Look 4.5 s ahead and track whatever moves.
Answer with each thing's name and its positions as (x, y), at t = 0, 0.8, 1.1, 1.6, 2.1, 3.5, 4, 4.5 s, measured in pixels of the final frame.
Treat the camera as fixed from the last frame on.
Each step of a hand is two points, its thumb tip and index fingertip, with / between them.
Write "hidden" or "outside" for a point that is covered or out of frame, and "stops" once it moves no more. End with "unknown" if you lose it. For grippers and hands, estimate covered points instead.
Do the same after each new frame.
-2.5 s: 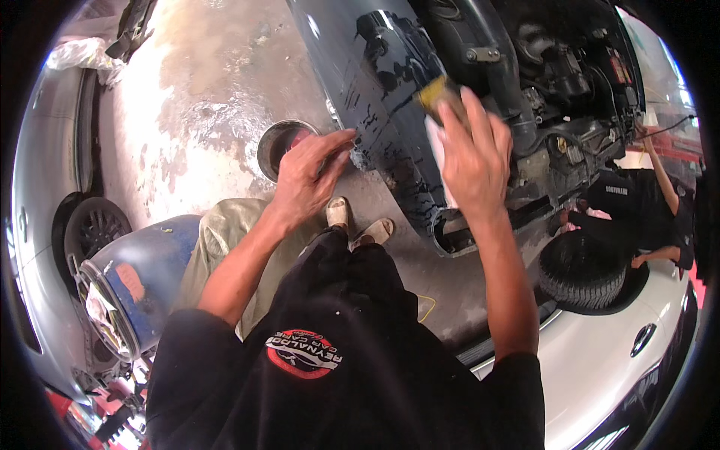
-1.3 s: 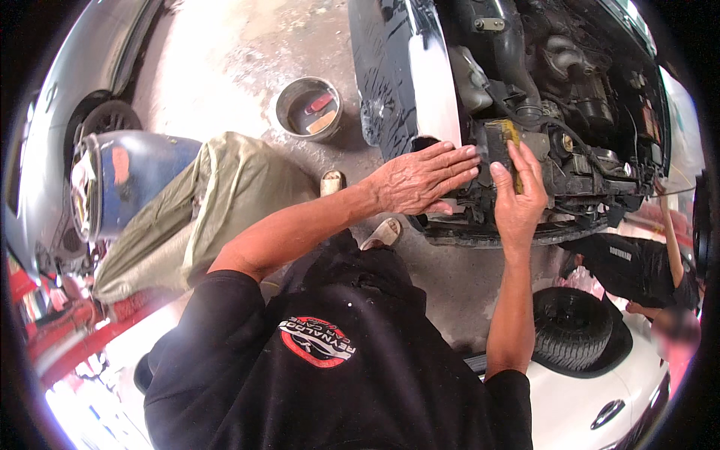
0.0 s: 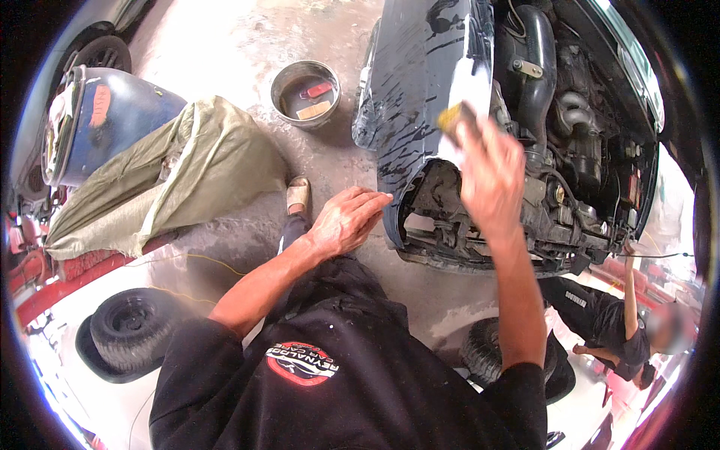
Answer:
sanding block wrapped in yellow-backed sandpaper: (461, 126) (452, 146) (456, 161) (457, 137) (457, 75) (444, 150) (463, 141) (472, 96)
left hand: (378, 216)/(390, 196) (386, 211)/(396, 193) (385, 214)/(397, 194) (383, 214)/(395, 195) (393, 216)/(404, 200) (389, 200)/(399, 184) (377, 177)/(384, 162) (390, 155)/(400, 138)
right hand: (465, 151)/(464, 124) (458, 171)/(456, 145) (459, 180)/(463, 154) (461, 164)/(460, 139) (460, 123)/(459, 96) (454, 167)/(449, 144) (463, 163)/(464, 139) (469, 149)/(473, 122)

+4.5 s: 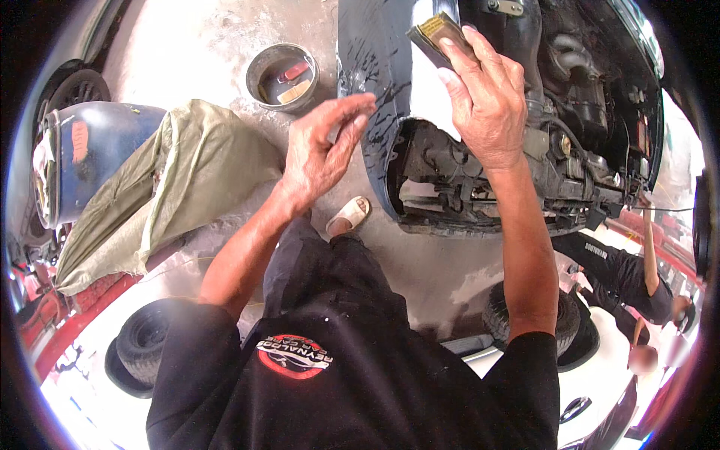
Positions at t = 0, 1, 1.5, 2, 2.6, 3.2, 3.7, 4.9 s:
sanding block wrapped in yellow-backed sandpaper: (441, 43) (478, 148) (461, 140) (459, 64) (435, 121) (477, 44) (530, 142) (437, 78)
left hand: (359, 124)/(367, 103) (405, 197)/(437, 174) (352, 175)/(377, 154) (343, 171)/(374, 149) (335, 158)/(358, 129) (422, 68)/(428, 26) (464, 223)/(487, 172) (429, 117)/(432, 67)
right hand: (450, 103)/(447, 72) (467, 174)/(483, 152) (450, 149)/(463, 121) (461, 119)/(459, 86) (444, 140)/(436, 113) (480, 80)/(485, 53) (524, 162)/(542, 141) (518, 103)/(533, 84)

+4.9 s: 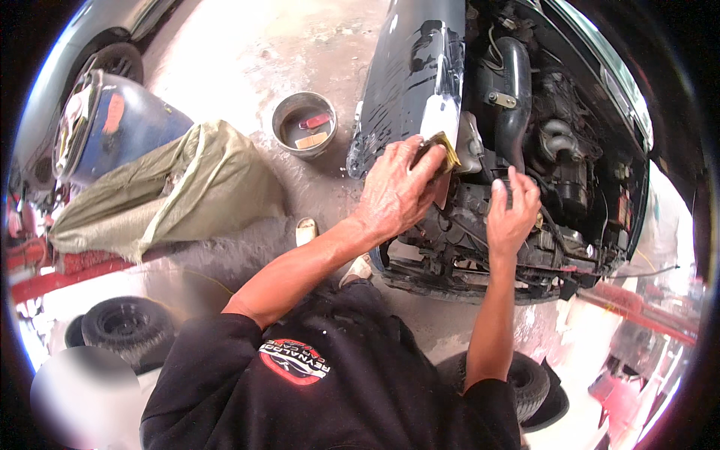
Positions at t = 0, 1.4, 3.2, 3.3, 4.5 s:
sanding block wrapped in yellow-backed sandpaper: (435, 157) (429, 118) (432, 124) (433, 118) (441, 112)
left hand: (424, 187)/(433, 149) (437, 148)/(438, 115) (437, 176)/(443, 141) (439, 165)/(443, 130) (441, 149)/(445, 117)
right hand: (497, 183)/(511, 168) (485, 169)/(483, 159) (487, 170)/(485, 160) (487, 170)/(485, 160) (482, 167)/(480, 157)

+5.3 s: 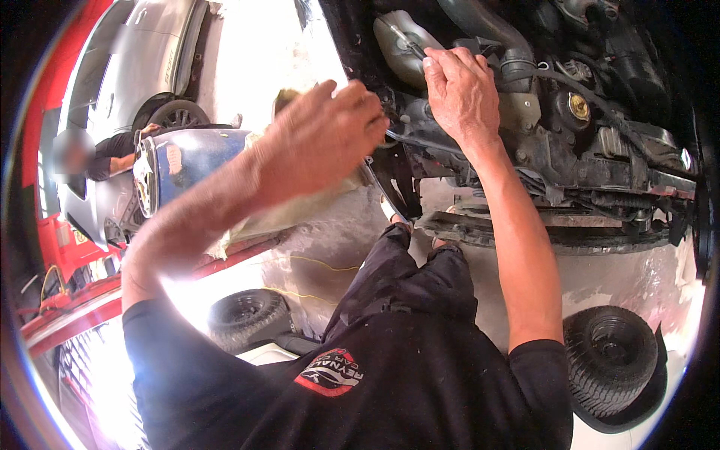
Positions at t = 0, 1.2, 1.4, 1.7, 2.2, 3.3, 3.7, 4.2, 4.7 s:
sanding block wrapped in yellow-backed sandpaper: (326, 115) (287, 6) (302, 62) (273, 10) (294, 34) (316, 44) (310, 51) (354, 107) (373, 121)
left hand: (354, 122)/(378, 100) (326, 47)/(343, 37) (332, 70)/(346, 59) (320, 35)/(339, 23) (324, 59)/(341, 48) (345, 69)/(313, 44) (346, 69)/(312, 43) (376, 110)/(349, 73) (383, 112)/(364, 79)
right hand: (427, 63)/(429, 52) (428, 66)/(429, 54) (427, 66)/(429, 54) (424, 67)/(427, 55) (426, 67)/(428, 54) (445, 60)/(445, 50) stops

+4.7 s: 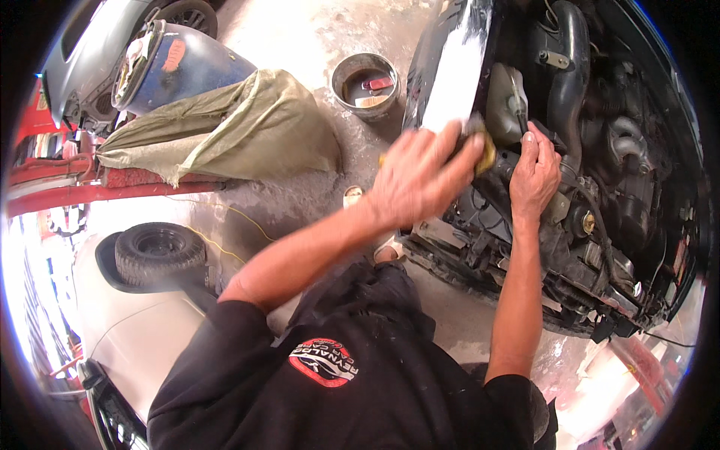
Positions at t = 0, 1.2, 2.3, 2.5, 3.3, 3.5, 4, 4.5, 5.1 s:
sanding block wrapped in yellow-backed sandpaper: (461, 150) (452, 139) (428, 125) (403, 134) (448, 148) (456, 156) (433, 138) (443, 90) (445, 61)
left hand: (470, 147)/(483, 114) (477, 177)/(441, 140) (452, 147)/(417, 111) (430, 145)/(395, 119) (466, 173)/(440, 142) (470, 192)/(444, 161) (440, 161)/(429, 126) (450, 112)/(449, 71) (451, 100)/(446, 59)
right hand: (530, 134)/(529, 125) (544, 138)/(542, 128) (546, 138)/(545, 129) (546, 138)/(544, 129) (546, 138)/(544, 128) (546, 137)/(543, 128) (543, 139)/(540, 130) (535, 139)/(533, 131) (532, 141)/(532, 130)

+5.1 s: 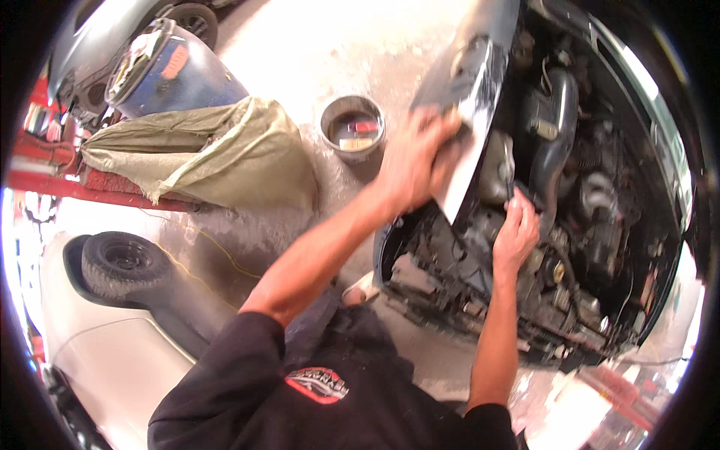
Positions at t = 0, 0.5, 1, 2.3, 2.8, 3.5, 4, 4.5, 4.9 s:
sanding block wrapped in yellow-backed sandpaper: (450, 127) (435, 179) (443, 158) (472, 145) (472, 102) (441, 180) (460, 128) (463, 99) (462, 111)
left hand: (450, 164)/(451, 126) (439, 190)/(456, 150) (459, 169)/(461, 138) (460, 181)/(477, 151) (468, 149)/(473, 122) (447, 179)/(457, 150) (451, 160)/(463, 130) (460, 138)/(465, 105) (462, 156)/(468, 128)
right hand: (514, 201)/(514, 191) (514, 201)/(514, 192) (518, 201)/(516, 192) (535, 223)/(533, 218) (536, 219)/(531, 214) (531, 213)/(525, 207) (527, 208)/(522, 203) stops

